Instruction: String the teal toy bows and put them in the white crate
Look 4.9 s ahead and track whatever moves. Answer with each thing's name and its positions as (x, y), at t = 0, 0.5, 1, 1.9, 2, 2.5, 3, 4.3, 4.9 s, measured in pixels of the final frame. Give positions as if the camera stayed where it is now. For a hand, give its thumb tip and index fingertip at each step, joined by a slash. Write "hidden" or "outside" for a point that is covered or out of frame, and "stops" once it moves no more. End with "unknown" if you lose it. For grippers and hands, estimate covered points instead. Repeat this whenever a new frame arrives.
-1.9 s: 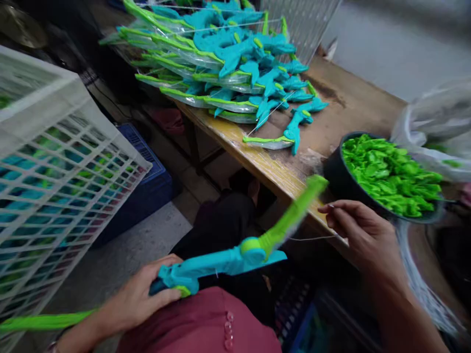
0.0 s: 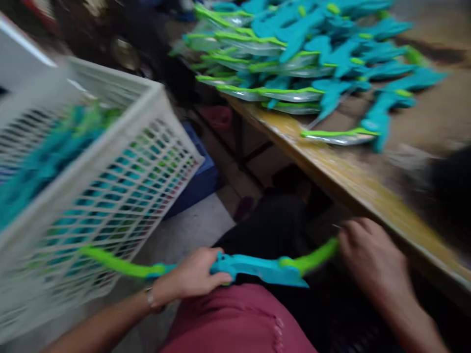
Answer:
teal and green toy bow: (221, 267) (242, 262) (278, 278) (201, 235) (201, 236) (210, 245) (232, 277) hidden (264, 291)
white bow string: (337, 227) (325, 234) (311, 242) (272, 310) (270, 311) (294, 294) (314, 280) (290, 248) (303, 259)
left hand: (232, 278)/(222, 274) (133, 205)/(119, 197) (179, 186)/(187, 191) (167, 233)/(183, 243) (167, 233)/(183, 243) (169, 228)/(184, 238) (192, 214)/(205, 220) unknown

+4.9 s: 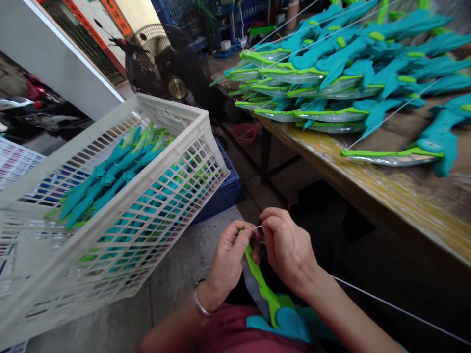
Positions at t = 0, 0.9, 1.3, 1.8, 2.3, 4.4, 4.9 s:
teal and green toy bow: (302, 326) outside outside outside outside hidden hidden
white bow string: (368, 294) (419, 325) (415, 322) (399, 313) (389, 303) outside outside
left hand: (250, 229)/(255, 235) (269, 239)/(270, 243) (267, 236)/(270, 242) (265, 239)/(267, 246) (266, 237)/(268, 246) unknown
right hand: (264, 228)/(260, 228) (272, 236)/(273, 245) (273, 236)/(272, 247) (268, 241)/(273, 253) (274, 244)/(271, 254) (286, 275)/(280, 268) unknown

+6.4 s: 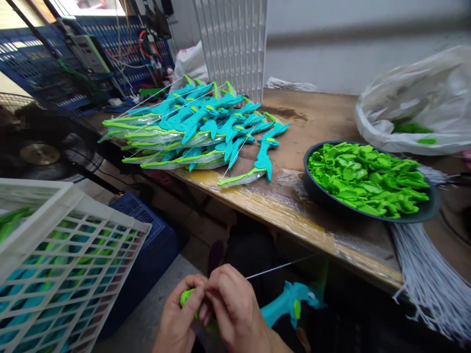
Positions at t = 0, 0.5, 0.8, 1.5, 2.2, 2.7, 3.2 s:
teal and green toy bow: (283, 304) (280, 308) (280, 308) (278, 307) (267, 309) (278, 316) outside
white bow string: (269, 271) (265, 275) (262, 276) (264, 273) (257, 276) (246, 287) (276, 326)
left hand: (203, 287)/(205, 294) (196, 295)/(199, 307) (195, 292)/(197, 305) (202, 285)/(199, 296) (199, 285)/(197, 302) (208, 290)/(205, 308) (211, 320)/(211, 331)
right hand: (213, 291)/(207, 300) (203, 297)/(198, 307) (196, 308)/(189, 290) (205, 297)/(200, 301) (201, 296)/(195, 297) (222, 316)/(220, 330) (239, 351)/outside

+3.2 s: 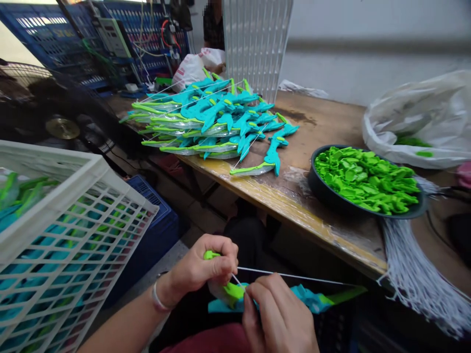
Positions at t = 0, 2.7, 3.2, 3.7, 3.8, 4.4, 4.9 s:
teal and green toy bow: hidden hidden hidden (218, 236) (237, 242) (226, 252) (233, 253)
small green plastic cap: hidden hidden hidden hidden hidden (362, 162) (246, 262)

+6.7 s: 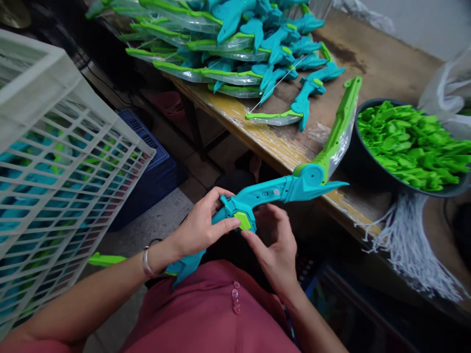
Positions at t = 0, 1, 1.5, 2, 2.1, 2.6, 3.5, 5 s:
teal and green toy bow: (237, 210) (234, 215) (219, 198) (192, 166) (178, 150) (224, 192) hidden (225, 196)
small green plastic cap: hidden hidden hidden hidden (426, 151) (247, 204) (224, 192) (234, 194)
right hand: (245, 230)/(258, 207) (231, 229)/(232, 226) (403, 183)/(388, 179) (401, 162)/(399, 162) (421, 150)/(414, 152) (257, 201)/(251, 200) (234, 187)/(231, 189) (217, 215)/(236, 198)

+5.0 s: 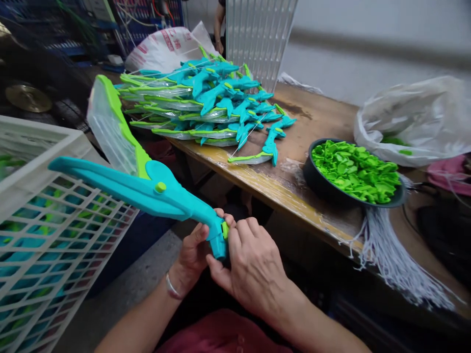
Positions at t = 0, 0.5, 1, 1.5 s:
teal and green toy bow: (216, 233) (226, 247) (216, 243) (207, 239)
small green plastic cap: (224, 230) (231, 241) hidden hidden
left hand: (208, 226)/(220, 215) (221, 240)/(228, 228) unknown
right hand: (211, 253)/(226, 234) (225, 266)/(233, 249) (262, 244)/(269, 239) (342, 238)/(341, 243)

